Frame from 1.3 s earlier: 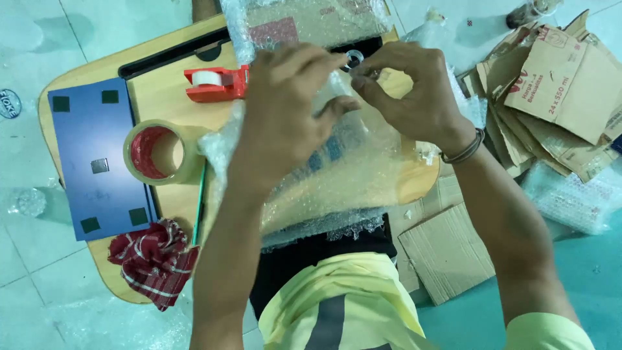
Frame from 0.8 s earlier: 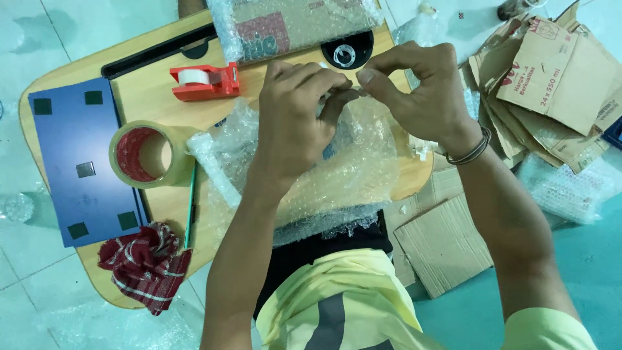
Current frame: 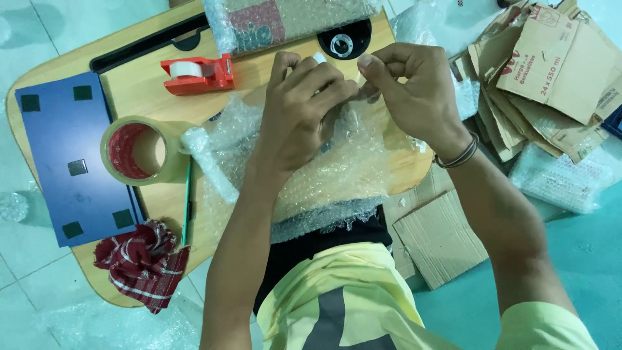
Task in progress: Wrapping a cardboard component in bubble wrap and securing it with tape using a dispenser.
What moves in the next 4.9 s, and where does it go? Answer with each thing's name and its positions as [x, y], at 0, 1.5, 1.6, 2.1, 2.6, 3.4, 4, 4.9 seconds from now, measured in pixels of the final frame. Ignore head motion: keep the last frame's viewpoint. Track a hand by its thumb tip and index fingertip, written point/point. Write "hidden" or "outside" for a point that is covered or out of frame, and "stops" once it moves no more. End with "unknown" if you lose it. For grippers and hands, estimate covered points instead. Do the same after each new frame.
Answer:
clear bubble wrap sheet: [306, 163] [311, 159] [310, 157] [309, 157] [310, 159] [302, 147] [320, 142] [316, 170]
left hand: [346, 92]/[358, 89] [341, 83]/[346, 88] [343, 83]/[344, 89] [342, 85]/[342, 88] [340, 85]/[340, 87] [329, 43]/[304, 12] [248, 133]/[210, 117] [270, 157]/[238, 158]
right hand: [362, 64]/[363, 73] [414, 141]/[415, 136] [413, 147]/[415, 136] [442, 120]/[436, 92] [427, 124]/[431, 99] [382, 117]/[382, 78] [412, 80]/[422, 40] [268, 121]/[253, 65]

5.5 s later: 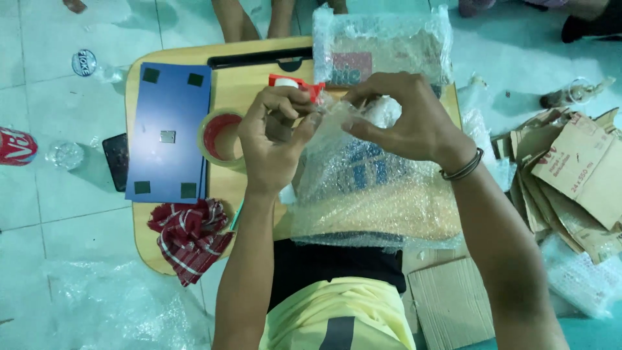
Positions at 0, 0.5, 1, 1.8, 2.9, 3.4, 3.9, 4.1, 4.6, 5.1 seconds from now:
clear bubble wrap sheet: [374, 175] [372, 171] [364, 169] [366, 166] [343, 156] [356, 152] [359, 160] [360, 163] [340, 165] [339, 164]
left hand: [316, 124]/[290, 117] [312, 100]/[292, 109] [303, 102]/[286, 98] [323, 107]/[286, 60] [296, 63]/[262, 23] [279, 31]/[264, 39] unknown
right hand: [349, 128]/[349, 101] [361, 94]/[348, 97] [368, 109]/[366, 101] [389, 87]/[389, 72] [410, 99]/[412, 95] unknown

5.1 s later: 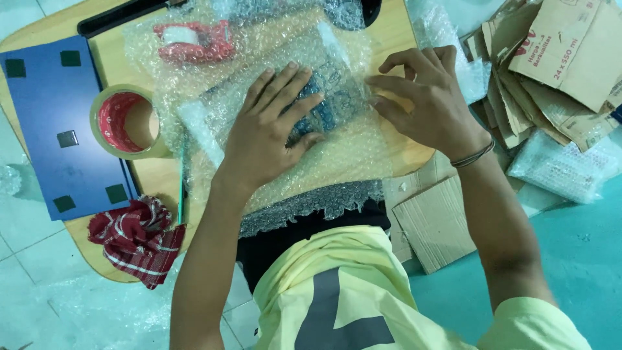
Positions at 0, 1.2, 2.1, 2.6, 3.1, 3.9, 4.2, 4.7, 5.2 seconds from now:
clear bubble wrap sheet: [277, 117] [269, 121] [268, 120] [271, 120] [277, 119] [266, 120] stops
left hand: [323, 133]/[319, 94] [317, 136]/[311, 98] [319, 136]/[311, 100] [322, 138]/[315, 95] [245, 66]/[232, 52] [349, 109]/[345, 100] [343, 108]/[348, 99] [337, 107]/[353, 102] [341, 107]/[352, 101]
right hand: [376, 101]/[370, 83] [373, 91]/[369, 72] [365, 94]/[365, 85] [378, 85]/[368, 78] [370, 92]/[373, 69] [367, 98]/[371, 81] [359, 110]/[361, 94] [362, 104]/[360, 101] [357, 106]/[359, 103]

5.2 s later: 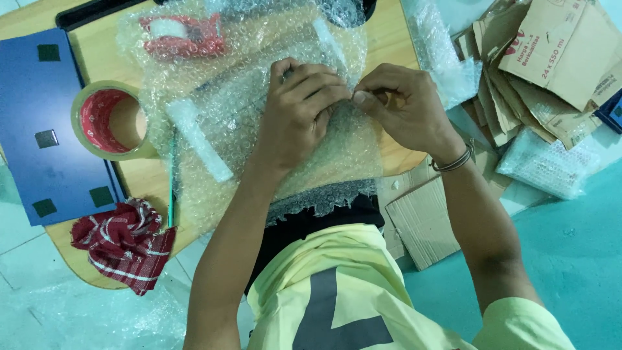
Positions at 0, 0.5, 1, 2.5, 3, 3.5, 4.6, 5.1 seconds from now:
left hand: [341, 100]/[353, 95] [330, 96]/[351, 96] [343, 100]/[347, 98] [324, 101]/[343, 100] [344, 99]/[356, 100] [356, 96]/[352, 81] [344, 102]/[369, 89] [364, 89]/[370, 88]
right hand: [357, 100]/[359, 97] [360, 94]/[360, 97] [360, 102]/[357, 103] [374, 89]/[369, 91] [401, 87]/[391, 98] [384, 88]/[383, 99] [377, 105]/[381, 109] [387, 94]/[392, 105]

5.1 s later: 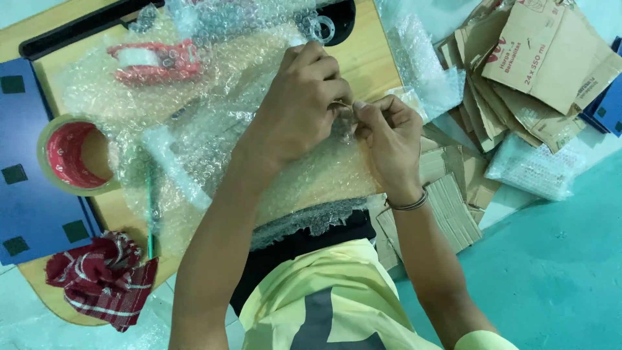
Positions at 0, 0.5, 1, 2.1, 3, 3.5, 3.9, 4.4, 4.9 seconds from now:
left hand: [339, 103]/[346, 102] [367, 111]/[343, 106] [355, 113]/[340, 116] [354, 113]/[344, 116] [347, 117]/[345, 118] [345, 121]/[342, 121] [346, 116]/[346, 118] [348, 110]/[344, 113] [344, 100]/[342, 101]
right hand: [363, 106]/[369, 118] [372, 109]/[375, 117] [369, 107]/[365, 108] [361, 116]/[365, 117] [359, 117]/[357, 123] [358, 115]/[354, 118] [359, 117]/[355, 119] [360, 120]/[358, 111] [355, 124]/[357, 116]

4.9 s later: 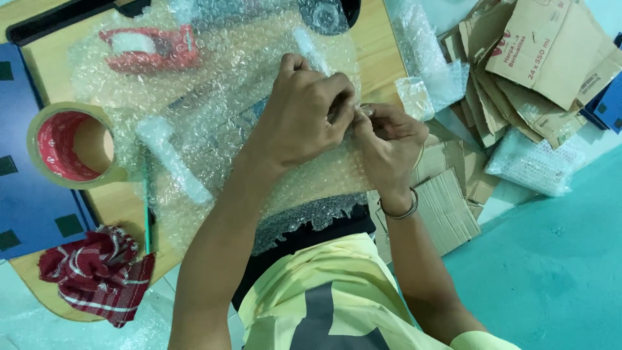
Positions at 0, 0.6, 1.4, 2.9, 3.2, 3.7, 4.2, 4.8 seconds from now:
clear bubble wrap sheet: [238, 134] [239, 133] [246, 129] [238, 137] [242, 137] [248, 134] [266, 134] [247, 148]
small piece of clear tape: hidden [362, 116] [368, 104] [427, 85] hidden hidden hidden hidden
left hand: [348, 96]/[347, 97] [347, 79]/[362, 68] [346, 106]/[347, 99] [327, 72]/[347, 31] [327, 57]/[339, 52] [363, 90]/[337, 18] [62, 178]/[113, 157] [150, 248]/[135, 227]
right hand: [358, 121]/[360, 113] [374, 119]/[371, 115] [387, 105]/[383, 102] [428, 84]/[437, 88] [407, 95]/[426, 78] [319, 168]/[339, 127] [331, 158]/[343, 119] [324, 174]/[316, 170]

